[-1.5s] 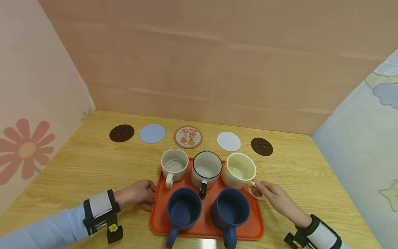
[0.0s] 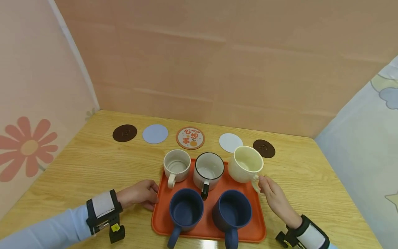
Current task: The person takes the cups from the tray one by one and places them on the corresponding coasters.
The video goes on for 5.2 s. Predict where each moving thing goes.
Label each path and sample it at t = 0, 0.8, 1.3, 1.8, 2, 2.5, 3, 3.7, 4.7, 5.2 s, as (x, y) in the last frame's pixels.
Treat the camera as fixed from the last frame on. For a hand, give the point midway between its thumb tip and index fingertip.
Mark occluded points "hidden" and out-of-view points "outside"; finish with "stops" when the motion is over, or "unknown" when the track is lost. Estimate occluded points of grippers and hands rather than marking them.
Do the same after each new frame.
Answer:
cream mug: (246, 165) (258, 151) (266, 144) (270, 140) stops
right hand: (265, 183) (275, 169) (281, 160) (284, 154) (284, 153) (283, 151) (283, 153) (290, 149) (269, 193) (267, 213)

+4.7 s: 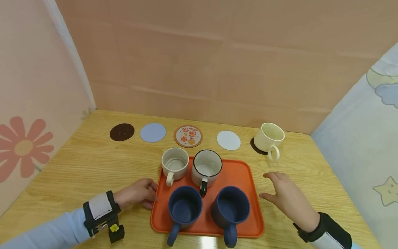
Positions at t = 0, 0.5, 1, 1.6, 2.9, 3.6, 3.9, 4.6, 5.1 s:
dark blue mug: (231, 207) (231, 207) (231, 207) (231, 207) (231, 207) (231, 207) (231, 207) (230, 200) (236, 192)
right hand: (267, 189) (265, 209) (256, 227) (243, 238) (233, 248) (229, 244) (231, 245) (238, 234) (247, 224)

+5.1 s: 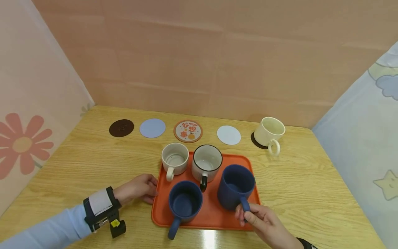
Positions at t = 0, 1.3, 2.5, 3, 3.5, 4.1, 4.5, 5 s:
dark blue mug: (236, 187) (249, 145) (242, 129) (238, 126) (236, 124) (234, 126) stops
right hand: (247, 219) (256, 170) (246, 147) (242, 139) (239, 136) (237, 136) (236, 139) (236, 144)

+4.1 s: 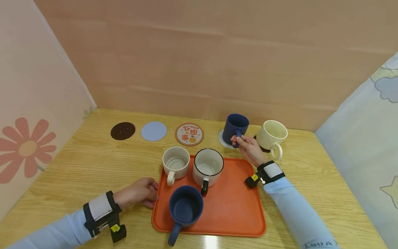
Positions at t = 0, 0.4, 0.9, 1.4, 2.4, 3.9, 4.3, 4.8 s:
right hand: (238, 139) (238, 142) (238, 147) (240, 155) (222, 188) (203, 192) (202, 192) (200, 193)

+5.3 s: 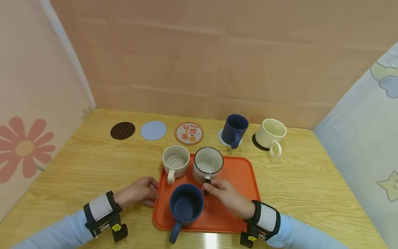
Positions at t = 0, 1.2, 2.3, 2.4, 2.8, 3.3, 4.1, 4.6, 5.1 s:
white mug with black rim and handle: (208, 165) (212, 146) (205, 130) (204, 128) (199, 124) (195, 119) (193, 122) stops
right hand: (205, 190) (213, 168) (205, 150) (204, 147) (200, 141) (195, 134) (191, 133) (189, 134) (188, 137)

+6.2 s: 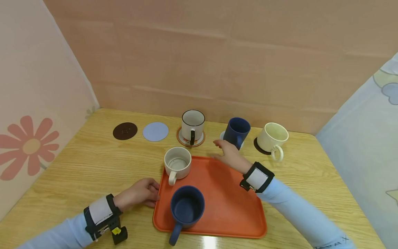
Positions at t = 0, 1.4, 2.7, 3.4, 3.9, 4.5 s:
left hand: (161, 197) (162, 197) (172, 181) (177, 180) stops
right hand: (215, 150) (252, 167) (257, 180) stops

